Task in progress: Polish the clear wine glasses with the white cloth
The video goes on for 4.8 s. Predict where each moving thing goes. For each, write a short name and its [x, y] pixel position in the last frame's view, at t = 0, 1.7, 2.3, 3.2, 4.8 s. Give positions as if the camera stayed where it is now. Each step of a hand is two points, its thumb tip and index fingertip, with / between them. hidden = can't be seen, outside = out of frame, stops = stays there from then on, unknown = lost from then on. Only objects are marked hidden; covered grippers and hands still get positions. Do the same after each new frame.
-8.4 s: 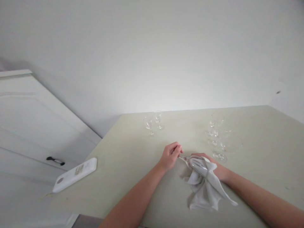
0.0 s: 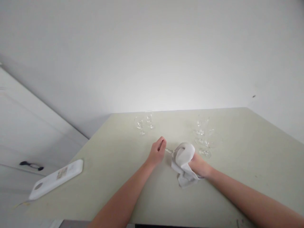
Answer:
white cloth: [184, 163] [190, 154] [184, 165] [183, 163] [192, 180]
clear wine glass: [177, 155] [190, 141] [174, 150] [175, 149] [170, 143]
left hand: [166, 141]/[164, 149] [177, 149]/[178, 157] [174, 154]/[177, 143] [177, 153]/[177, 140] [177, 148]/[171, 133]
right hand: [178, 164]/[180, 153] [182, 152]/[181, 153] [177, 166]/[179, 168] [175, 163]/[178, 165] [184, 179]/[184, 179]

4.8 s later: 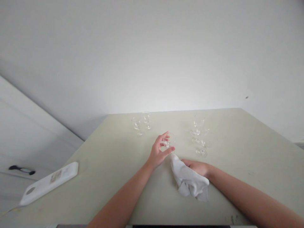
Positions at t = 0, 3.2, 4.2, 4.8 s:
white cloth: [189, 179] [180, 167] [180, 157] [180, 158]
clear wine glass: [167, 143] [185, 126] stops
clear wine glass: [137, 127] [132, 124] [175, 151] [175, 152]
left hand: [174, 148]/[168, 133] [140, 125]/[131, 124] [169, 149]/[171, 146] [171, 153]/[171, 149]
right hand: [181, 179]/[181, 178] [180, 153]/[172, 160] [174, 162]/[173, 154] [176, 162]/[175, 156]

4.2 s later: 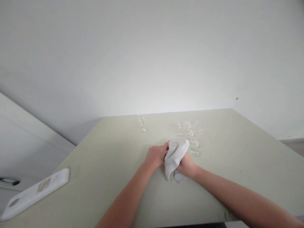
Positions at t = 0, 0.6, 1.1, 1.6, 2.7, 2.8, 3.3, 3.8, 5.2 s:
right hand: [169, 163]/[168, 155] [171, 164]/[170, 158] [173, 154]/[172, 150] [173, 155]/[174, 149] [171, 163]/[169, 156] [173, 160]/[169, 158] [174, 158]/[171, 159] stops

